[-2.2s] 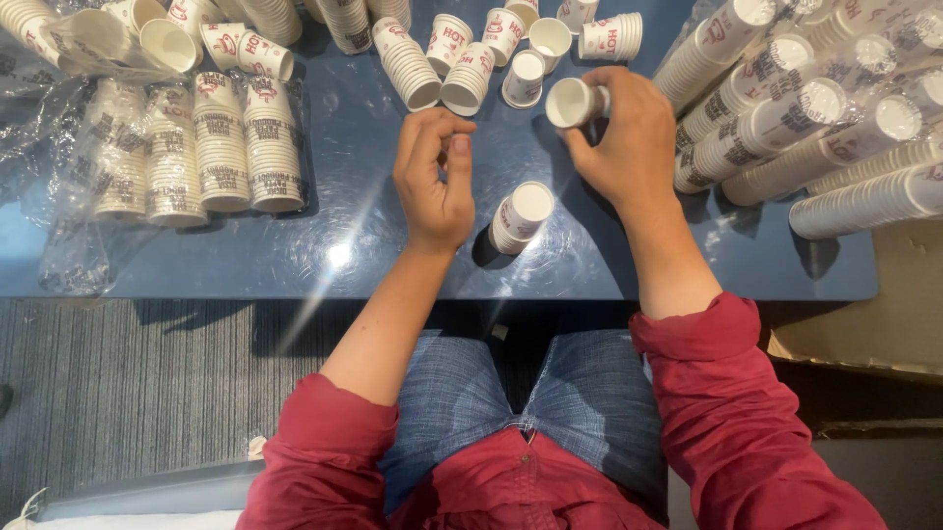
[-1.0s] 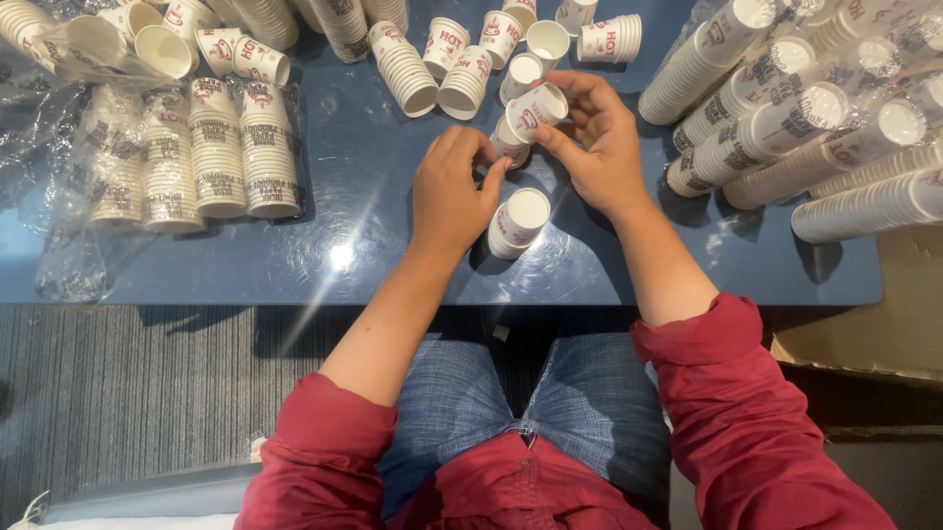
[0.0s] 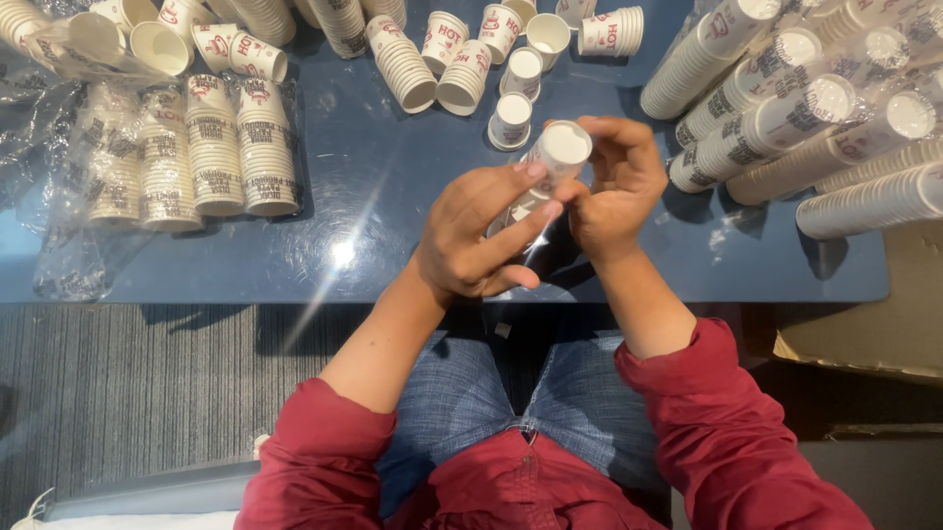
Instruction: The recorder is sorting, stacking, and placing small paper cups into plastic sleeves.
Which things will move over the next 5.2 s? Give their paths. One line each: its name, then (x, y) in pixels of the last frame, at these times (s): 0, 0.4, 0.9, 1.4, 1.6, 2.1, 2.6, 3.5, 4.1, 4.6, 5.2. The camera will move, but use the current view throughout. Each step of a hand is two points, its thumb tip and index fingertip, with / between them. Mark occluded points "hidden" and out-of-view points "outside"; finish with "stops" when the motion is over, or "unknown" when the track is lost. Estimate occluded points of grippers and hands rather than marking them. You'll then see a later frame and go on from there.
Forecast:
white paper cup with red print: (557, 155) (545, 181) (544, 207) (535, 215) (535, 216) (526, 207) (526, 207) (526, 207) hidden hidden hidden
white paper cup with red print: (510, 119) (510, 119) (510, 119) (510, 119) (510, 119) (510, 119) (504, 126) (579, 113) (557, 165) (559, 188) (553, 208)
white paper cup with red print: hidden hidden hidden hidden hidden hidden hidden (489, 134) (507, 118) stops
left hand: (542, 287)/(558, 205) (532, 223)/(525, 189) (520, 209)/(531, 188) (510, 212)/(522, 201) (510, 222)/(518, 208) (472, 142)/(462, 98) (507, 155)/(473, 100) (507, 161)/(475, 156) (527, 296)/(537, 197) (532, 277)/(536, 196) (540, 231)/(521, 197)
right hand: (563, 198)/(595, 129) (568, 189)/(573, 152) (559, 216)/(575, 187) (549, 225)/(563, 204) (548, 226)/(565, 212) (529, 169)/(533, 102) (515, 184)/(494, 132) (580, 141)/(601, 120) (549, 203)/(594, 163) (567, 220)/(599, 178) (562, 223)/(584, 164)

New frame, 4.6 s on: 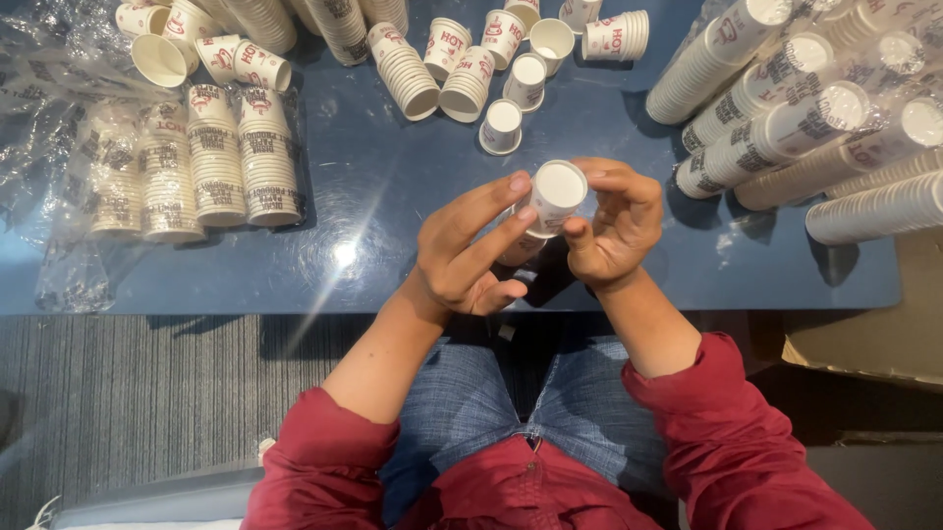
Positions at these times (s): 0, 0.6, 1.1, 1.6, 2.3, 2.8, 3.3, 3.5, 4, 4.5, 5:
white paper cup with red print: (556, 196) (549, 217) (556, 186) (545, 206) (539, 219) (526, 215) stops
white paper cup with red print: (501, 125) (501, 125) (501, 125) (501, 125) (501, 125) (501, 125) (499, 122) (517, 146) (522, 139) (523, 135) (584, 128)
left hand: (529, 288)/(532, 203) (537, 239)/(517, 206) (534, 225)/(527, 193) (524, 228)/(513, 205) (521, 226)/(526, 208) (492, 216)/(506, 188) (484, 150)/(478, 111) (493, 162)/(499, 116) (506, 172)/(495, 153) (498, 158)/(493, 150) (478, 156)/(460, 145)
right hand: (566, 226)/(598, 183) (560, 230)/(582, 170) (572, 215)/(580, 166) (559, 237)/(567, 179) (548, 235)/(567, 205) (581, 207)/(571, 184) (514, 173)/(520, 106) (506, 177)/(519, 103) (514, 162)/(529, 111) (522, 155)/(538, 110) (593, 128)/(600, 78)

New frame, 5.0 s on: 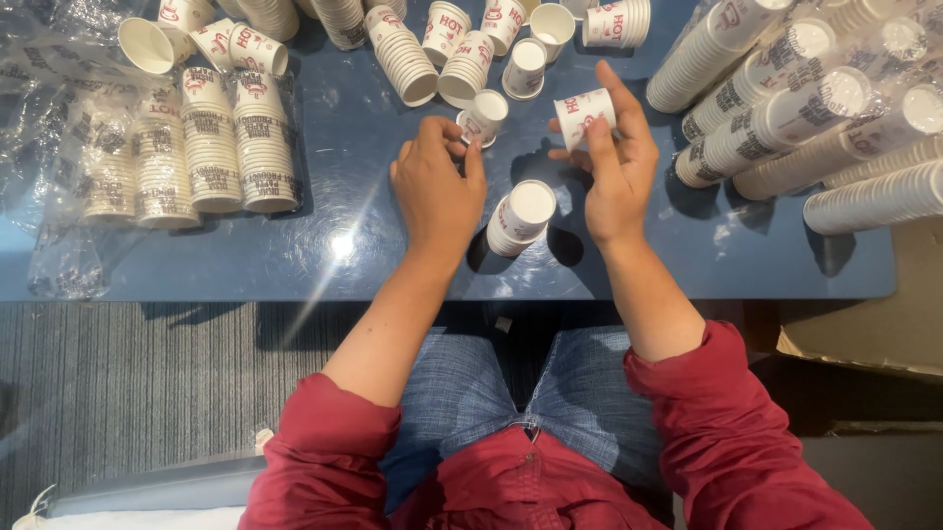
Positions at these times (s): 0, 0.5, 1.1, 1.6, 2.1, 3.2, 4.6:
white paper cup with red print: (585, 119) (588, 153) (555, 194) (542, 199) (536, 207) (530, 198) hidden
white paper cup with red print: (482, 118) (497, 109) (497, 109) (497, 109) (497, 109) (512, 96) (534, 191)
left hand: (476, 147)/(458, 136) (474, 140)/(477, 117) (516, 297)/(533, 193) (512, 210)/(528, 181) (515, 213)/(524, 196) (477, 137)/(496, 100) (516, 271)/(503, 181)
right hand: (593, 119)/(601, 68) (609, 176)/(618, 112) (564, 228)/(590, 165) (545, 225)/(560, 174) (537, 225)/(553, 192) (534, 148)/(540, 87) (540, 226)/(554, 221)

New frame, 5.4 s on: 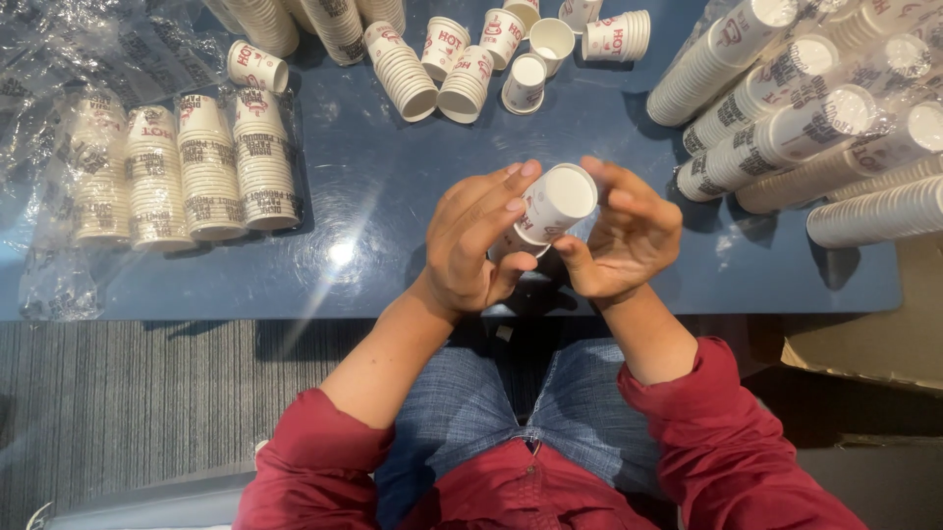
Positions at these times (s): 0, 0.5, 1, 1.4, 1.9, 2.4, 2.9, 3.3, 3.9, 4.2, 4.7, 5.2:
white paper cup with red print: hidden hidden hidden hidden hidden hidden hidden hidden (489, 113) (480, 113) (508, 108) (580, 145)
white paper cup with red print: (525, 82) (525, 82) (525, 82) (525, 82) (525, 82) (526, 81) (517, 119) (516, 122) (579, 98) (536, 107) stops
left hand: (540, 260)/(519, 202) (525, 227)/(525, 197) (519, 229)/(538, 199) (518, 232)/(535, 206) (529, 237)/(517, 174) (465, 148)/(471, 127) (513, 154)/(478, 103) (517, 151)/(491, 115) (472, 134)/(452, 117) (467, 133)/(451, 120) (491, 137)/(480, 98) (557, 209)/(542, 158)
right hand: (555, 237)/(601, 204) (555, 237)/(584, 182) (544, 243)/(567, 198) (543, 239)/(563, 203) (546, 227)/(570, 159) (523, 123)/(520, 61) (519, 133)/(538, 101) (518, 136)/(537, 97) (573, 101)/(581, 56) (524, 125)/(539, 88) (528, 121)/(535, 89) (581, 175)/(609, 105)

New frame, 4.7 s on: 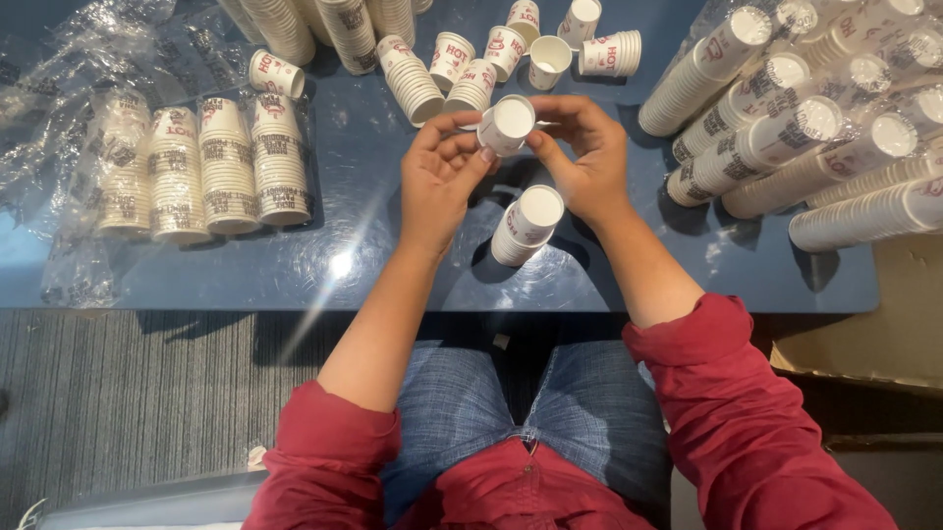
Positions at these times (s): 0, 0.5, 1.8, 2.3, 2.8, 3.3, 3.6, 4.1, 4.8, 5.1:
white paper cup with red print: (505, 125) (573, 155) (547, 213) (533, 220) (533, 211) (533, 211) hidden hidden hidden hidden
white paper cup with red print: (535, 124) (539, 124) (539, 124) (539, 124) (539, 124) (569, 109) (580, 151) (563, 185) (538, 210) (536, 212)
left hand: (490, 150)/(480, 115) (553, 212)/(539, 164) (530, 232)/(532, 195) (517, 236)/(518, 203) (494, 127)/(504, 117) (524, 142)/(537, 110) (571, 197)/(555, 147) (537, 207)/(533, 169) (516, 229)/(525, 189) (516, 237)/(519, 194)
right hand: (525, 136)/(531, 108) (574, 182)/(598, 120) (556, 233)/(573, 195) (544, 242)/(555, 203) (547, 140)/(558, 75) (574, 136)/(594, 87) (598, 188)/(591, 132) (579, 208)/(592, 164) (549, 235)/(558, 195) (539, 245)/(555, 194)

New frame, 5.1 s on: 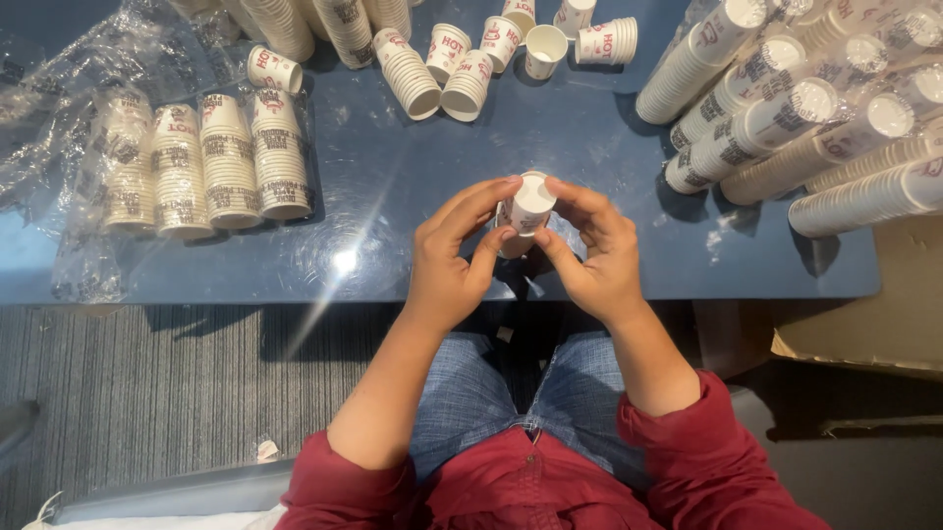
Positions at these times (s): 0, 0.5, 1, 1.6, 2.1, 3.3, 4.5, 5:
white paper cup with red print: (532, 200) (539, 203) (544, 280) stops
tall stack of upside-down paper cups: (522, 224) (529, 223) (535, 268) stops
clear printed plastic sleeve: hidden hidden hidden hidden hidden (266, 515) (406, 279) (417, 282)
left hand: (512, 226)/(515, 182) (511, 260)/(507, 211) (491, 299)/(458, 234) outside outside outside (362, 276)/(377, 261) (359, 249)/(349, 236)
right hand: (536, 234)/(553, 181) (515, 265)/(533, 209) (516, 290)/(560, 188) outside outside outside/(309, 487) (460, 334)/(433, 328) (491, 351)/(477, 334)

